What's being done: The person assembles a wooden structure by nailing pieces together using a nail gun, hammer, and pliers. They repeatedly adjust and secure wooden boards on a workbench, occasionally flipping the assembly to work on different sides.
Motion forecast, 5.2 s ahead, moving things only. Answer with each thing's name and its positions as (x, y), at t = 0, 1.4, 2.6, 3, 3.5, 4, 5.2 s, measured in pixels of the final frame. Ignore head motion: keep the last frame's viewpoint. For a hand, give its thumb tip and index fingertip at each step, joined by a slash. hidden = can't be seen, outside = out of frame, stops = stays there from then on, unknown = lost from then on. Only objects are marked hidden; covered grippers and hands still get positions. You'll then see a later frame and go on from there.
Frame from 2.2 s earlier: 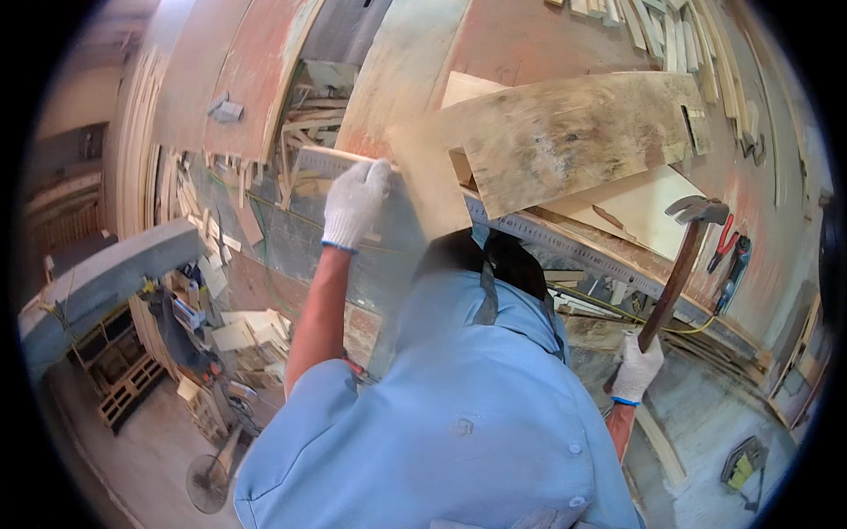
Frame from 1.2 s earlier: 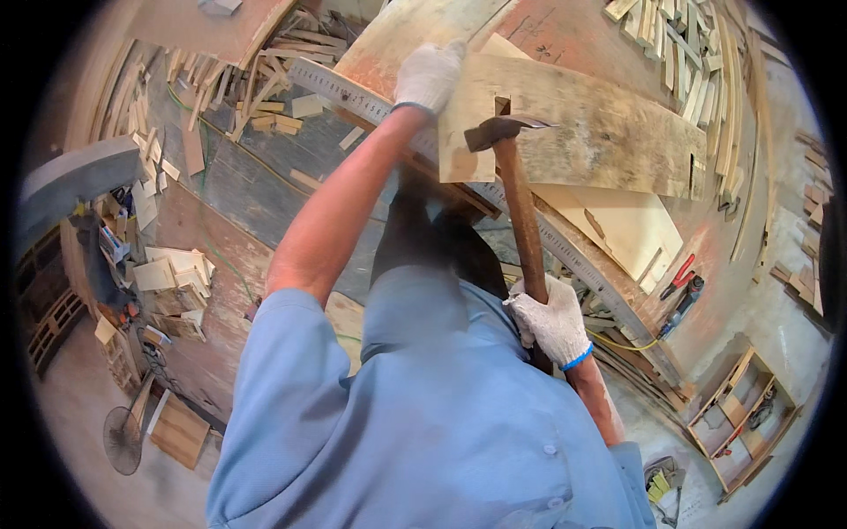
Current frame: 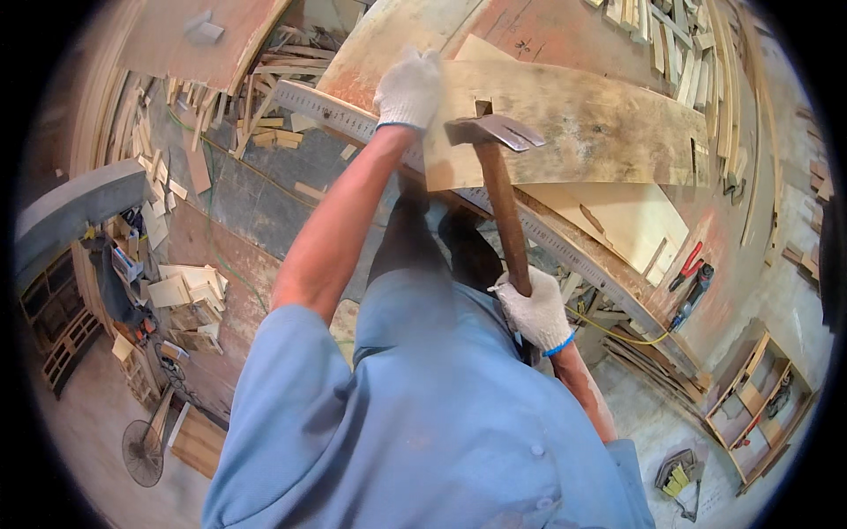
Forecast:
claw hammer with wooden handle: (503, 198) (688, 324) stops
red-handled pliers: (686, 268) (704, 272) (717, 300) (651, 348) (657, 383) (620, 263) (489, 147)
dark stained notched plywood panel: (572, 128) (561, 96) (542, 106) (573, 125) (589, 137) (621, 132) (576, 108)
left hand: (441, 52)/(422, 63) (383, 67)/(386, 72) (378, 74)/(390, 79) (419, 73)/(422, 74) (450, 71)/(454, 68) (473, 154)/(481, 148) (429, 73)/(422, 86)
right hand: (494, 281)/(498, 279) (664, 263)/(671, 261) (703, 284)/(701, 286) (604, 347)/(579, 336) (586, 402)/(584, 347) (530, 275)/(524, 244) (503, 171)/(508, 158)

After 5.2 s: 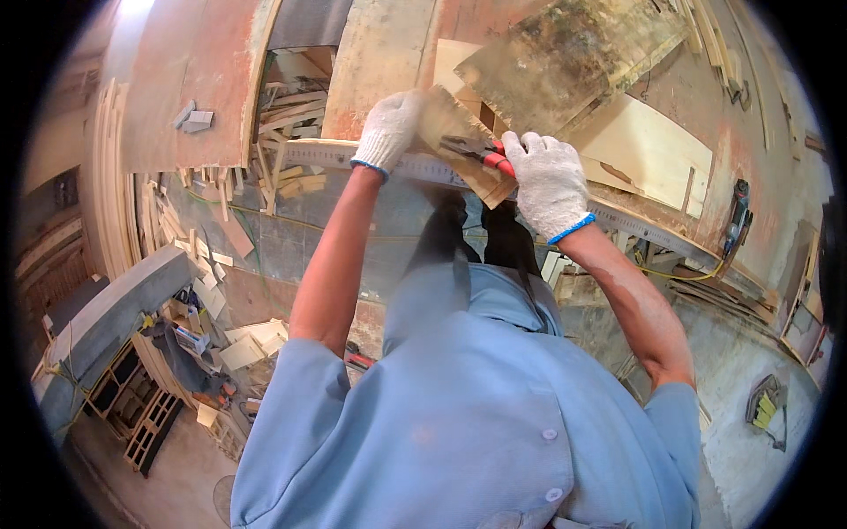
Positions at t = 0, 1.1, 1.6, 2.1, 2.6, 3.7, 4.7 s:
red-handled pliers: (487, 155) (481, 176) (482, 182) (503, 162) (487, 142) (626, 182) (748, 208)
dark stained notched plywood panel: (562, 73) (557, 76) (558, 68) (558, 68) (560, 69) (553, 79) (574, 87)
left hand: (415, 94)/(414, 106) (429, 80)/(423, 87) (472, 173)/(500, 182) (387, 103)/(388, 109) (423, 79)/(421, 100) (414, 101)/(415, 115) (434, 203)/(433, 161)
right hand: (515, 162)/(516, 148) (501, 217)/(494, 207) (498, 249)/(479, 232) (551, 191)/(545, 151) (531, 151)/(530, 136) (616, 198)/(599, 195) (726, 151)/(721, 155)

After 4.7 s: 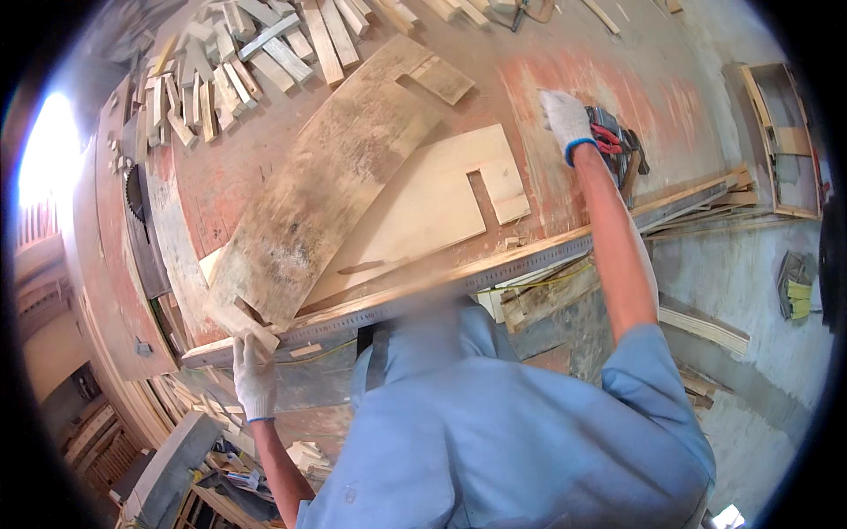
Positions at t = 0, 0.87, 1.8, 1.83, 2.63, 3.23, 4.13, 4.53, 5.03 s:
dark stained notched plywood panel: (331, 185) (346, 196) (370, 225) (370, 225) (334, 216) (291, 214) stops
pale notched plywood panel: (417, 205) (417, 205) (417, 205) (417, 205) (363, 262) (339, 161) (333, 173) (339, 191) (337, 171)
left hand: (263, 361)/(246, 337) (193, 296)/(202, 295) (204, 282)/(204, 282) (204, 280)/(205, 280) (174, 275)/(184, 273) (167, 276)/(175, 270) (199, 263)/(201, 269) (199, 271)/(199, 272) (216, 251)/(205, 249)
right hand: (540, 93)/(543, 101) (507, 108)/(513, 111) (523, 192)/(522, 192) (524, 192)/(523, 192) (528, 152)/(527, 161) (556, 135)/(542, 142) (492, 140)/(494, 145) (429, 51)/(449, 47) (429, 55)/(437, 77)

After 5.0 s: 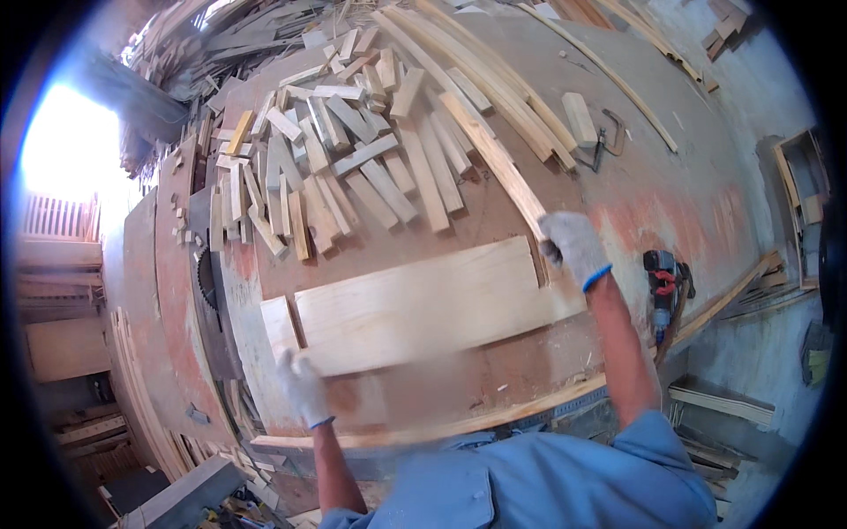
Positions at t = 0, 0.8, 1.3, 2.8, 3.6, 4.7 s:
pale notched plywood panel: (421, 308) (421, 308) (421, 308) (421, 308) (440, 314) (436, 315)
short wooden strip: (496, 161) (515, 202) stops
long curved wooden strip: (507, 77) (522, 77) (546, 82) (440, 368) (462, 375) (444, 385)
left hand: (303, 359)/(290, 352) (418, 300)/(414, 288) (418, 301)/(412, 291) (360, 382)/(353, 374) (275, 370)/(263, 362) (302, 388)/(288, 377)
right hand: (539, 218)/(541, 236) (558, 144)/(569, 141) (587, 160)/(583, 172) (597, 313)/(608, 292) (600, 315)/(600, 299) (604, 309)/(602, 295)

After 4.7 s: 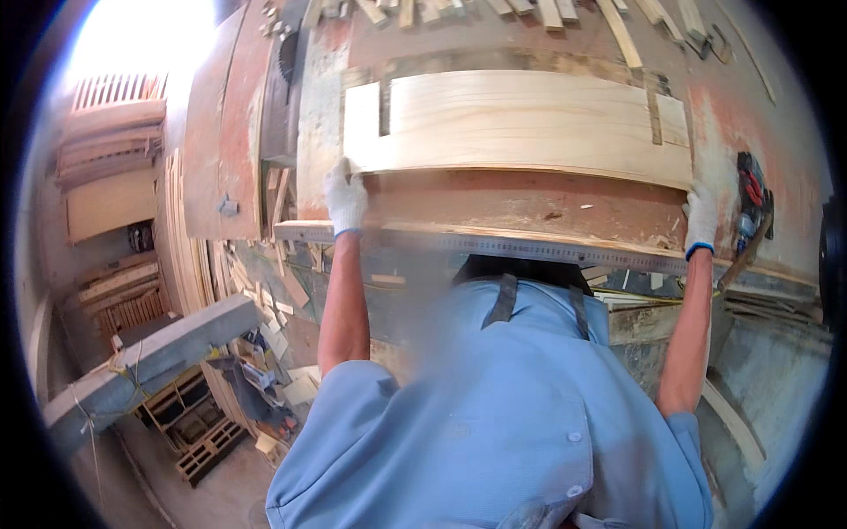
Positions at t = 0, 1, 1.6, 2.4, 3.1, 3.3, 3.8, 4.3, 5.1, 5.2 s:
pale notched plywood panel: (523, 122) (518, 121) (527, 117) (534, 118) (522, 127) (522, 124) (531, 126) (536, 124) stops
long curved wooden strip: (523, 172) (521, 168) (535, 166) (542, 168) (522, 176) (526, 173) (533, 176) hidden hidden hidden
left hand: (355, 174)/(343, 160) (356, 176)/(346, 165) (344, 172)/(334, 162) (335, 174)/(326, 165) (345, 181)/(339, 168) (351, 182)/(346, 167) (363, 180)/(357, 151) (602, 180)/(622, 155) stops
right hand: (689, 191)/(688, 180) (685, 192)/(684, 186) (681, 194)/(682, 180) (683, 193)/(681, 177) (685, 197)/(687, 189) (688, 196)/(689, 189) (693, 198)/(695, 195) (682, 195)/(684, 189) (737, 205)/(745, 207) (742, 205)/(744, 209)

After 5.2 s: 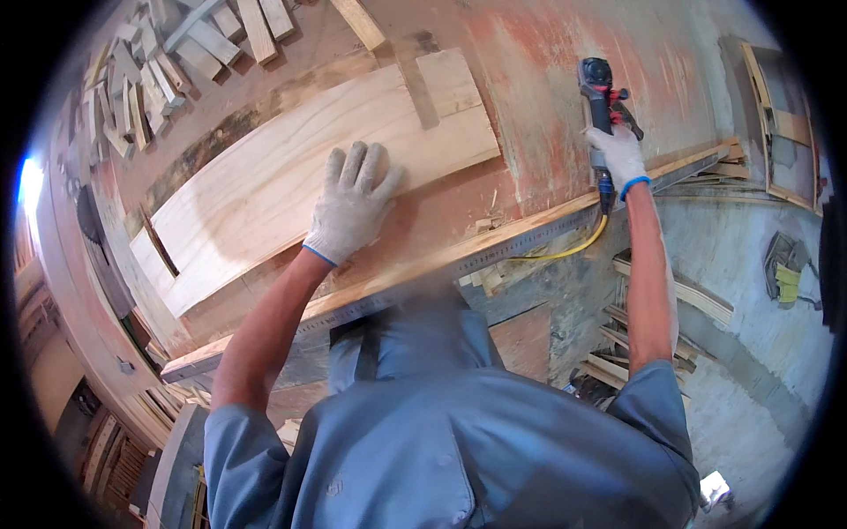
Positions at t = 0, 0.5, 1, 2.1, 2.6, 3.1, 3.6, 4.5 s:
gray pneumatic nail gun: (600, 119) (513, 120) (552, 146) (521, 203) (342, 251) (298, 271) (239, 283) (178, 318)
pale notched plywood panel: (304, 172) (297, 172) (293, 174) (254, 198) (209, 239) (189, 251) (177, 267) (169, 287)
left hand: (388, 202)/(400, 169) (388, 199)/(399, 168) (389, 199)/(399, 167) (334, 226)/(325, 192) (199, 296)/(178, 277) (198, 296)/(177, 280) (198, 294)/(177, 279) (182, 334)/(165, 328)
right hand: (590, 133)/(594, 133) (523, 156)/(511, 145) (546, 195)/(536, 184) (514, 211)/(521, 209) (357, 271)/(378, 283) (314, 294)/(326, 290) (257, 301)/(270, 298) (196, 331)/(202, 323)

